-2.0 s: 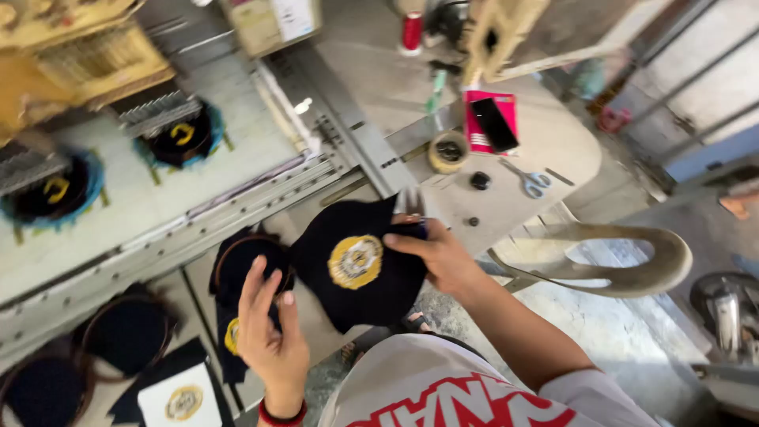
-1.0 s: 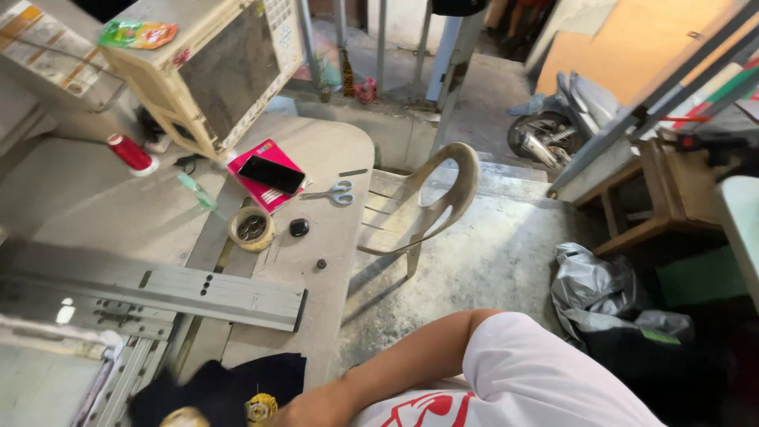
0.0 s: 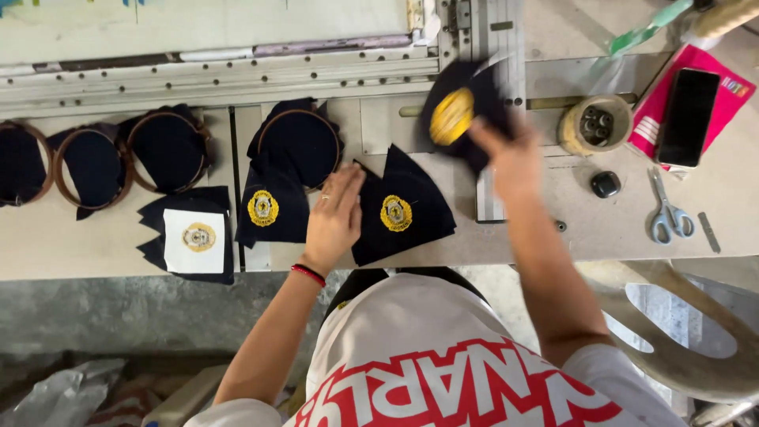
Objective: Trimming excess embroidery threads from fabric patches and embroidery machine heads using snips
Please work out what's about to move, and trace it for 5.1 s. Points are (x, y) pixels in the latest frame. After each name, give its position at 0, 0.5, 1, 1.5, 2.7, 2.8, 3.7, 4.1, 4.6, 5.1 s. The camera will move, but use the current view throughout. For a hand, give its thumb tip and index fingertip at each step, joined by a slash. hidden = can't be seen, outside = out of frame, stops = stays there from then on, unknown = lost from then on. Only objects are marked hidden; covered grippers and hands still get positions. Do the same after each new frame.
red and blue thread snips: hidden hidden hidden (413, 178) (439, 167) (444, 169) (457, 178) (413, 103) (336, 21) (343, 19)
navy fabric patch with gold emblem: (457, 115) (456, 189) (418, 199) (391, 210) (410, 213) stops
left hand: (362, 200)/(371, 176) (396, 231)/(398, 204) (341, 259)/(326, 231) (367, 227)/(340, 212) (294, 82)/(303, 80) (289, 40)/(299, 40) outside outside outside outside
right hand: (465, 134)/(475, 116) (458, 184)/(447, 186) (427, 195)/(430, 177) (397, 197)/(403, 179) (434, 164)/(444, 167) (434, 163)/(445, 169) (445, 164)/(452, 175) (396, 104)/(407, 86) (324, 25)/(321, 16) outside

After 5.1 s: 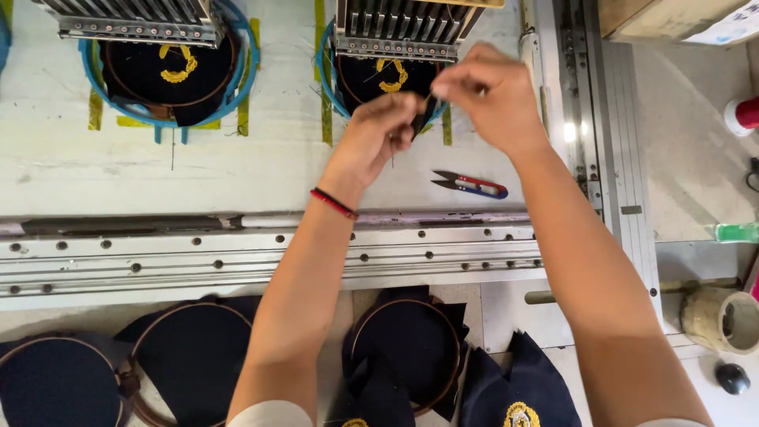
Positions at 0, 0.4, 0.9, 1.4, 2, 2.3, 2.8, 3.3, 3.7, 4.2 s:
red and blue thread snips: (472, 185) (472, 185) (460, 175) (444, 139) (453, 146) stops
left hand: (412, 108)/(419, 109) (431, 69)/(446, 83) (455, 106)/(448, 121) (455, 108)/(449, 121) (439, 89)/(441, 106) (424, 69)/(430, 69) (424, 64)/(422, 71) (423, 90)/(414, 97) (417, 83)/(421, 83) (406, 81)/(411, 68)
right hand: (435, 90)/(436, 87) (451, 81)/(450, 90) (459, 185)/(463, 165) (444, 151)/(442, 149) (451, 81)/(449, 72) (456, 51)/(454, 55) (440, 51)/(440, 54) (425, 89)/(426, 83) (424, 80)/(421, 80) (427, 81)/(423, 85)

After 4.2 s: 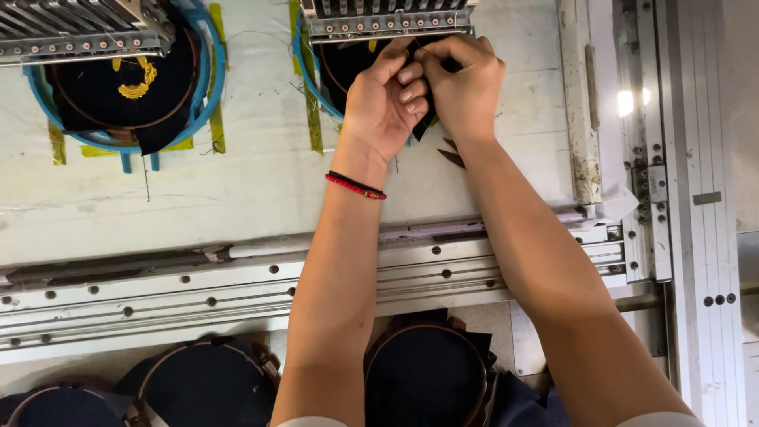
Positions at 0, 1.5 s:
right hand: (430, 55)/(423, 62) (415, 43)/(413, 48)

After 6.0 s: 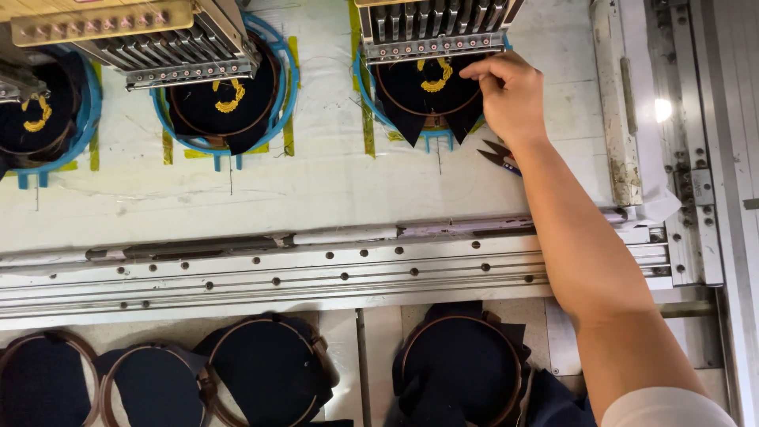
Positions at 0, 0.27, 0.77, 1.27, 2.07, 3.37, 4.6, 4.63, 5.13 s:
red and blue thread snips: (502, 158) (502, 158) (502, 158) (502, 158) (502, 158) outside outside outside outside
right hand: (487, 74)/(462, 74) (488, 74)/(463, 75) (488, 74)/(462, 75) (487, 74)/(462, 74) (511, 119)/(523, 90) outside outside outside outside

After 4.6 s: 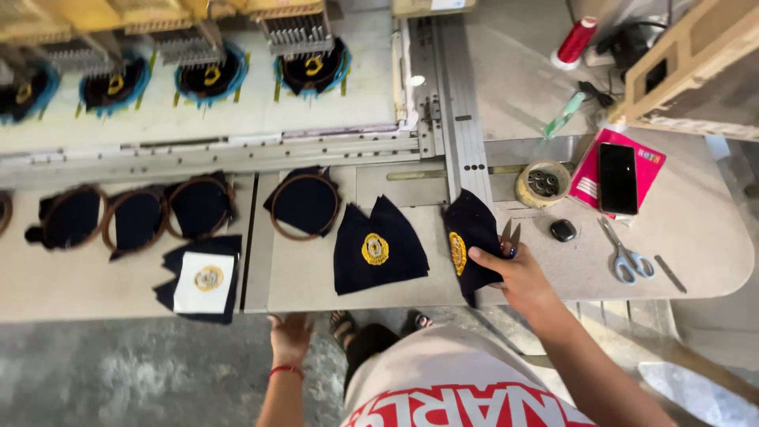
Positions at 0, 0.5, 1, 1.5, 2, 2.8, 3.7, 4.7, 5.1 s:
red and blue thread snips: (509, 243) (469, 226) (493, 242) (509, 224) (433, 271) (437, 251) (450, 242) (515, 171) (473, 231)
navy fabric patch with gold emblem: (465, 250) (413, 232) (384, 236) (397, 262) (400, 281) (400, 278) (408, 274) (491, 133) (509, 92)
left hand: (315, 336)/(324, 320) (377, 336)/(385, 323) (343, 242)/(367, 220) (366, 270)/(382, 246) (377, 277)/(378, 258) (368, 277)/(377, 245) (372, 277)/(381, 247) (366, 261)/(369, 244) (319, 263)/(323, 257)
right hand: (464, 248)/(474, 246) (420, 222)/(452, 237) (465, 238)/(453, 216) (486, 224)/(480, 193) (410, 285)/(401, 265) (415, 260)/(406, 243) (434, 252)/(437, 223) (483, 173)/(496, 187) (449, 236)/(444, 235)

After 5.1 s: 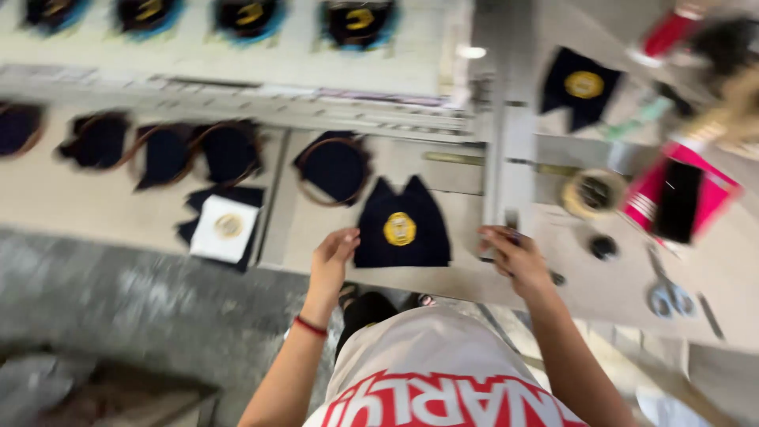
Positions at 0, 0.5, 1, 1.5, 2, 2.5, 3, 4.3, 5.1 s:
red and blue thread snips: (511, 231) (508, 240) (505, 244) (470, 238) (457, 244) (398, 263) (198, 426) outside hidden
navy patches with white backing paper: (226, 227) (227, 224) (228, 198) (423, 228) (433, 234) (330, 282) outside outside outside
left hand: (348, 235)/(352, 229) (263, 216)/(234, 213) (226, 207)/(225, 211) (434, 254)/(420, 258) (426, 267)/(416, 249) (349, 312)/(342, 305) outside outside outside
right hand: (487, 233)/(481, 231) (486, 244)/(482, 244) (487, 243)/(474, 245) (443, 234)/(449, 243) (434, 258)/(446, 253) (384, 293)/(386, 283) outside outside outside

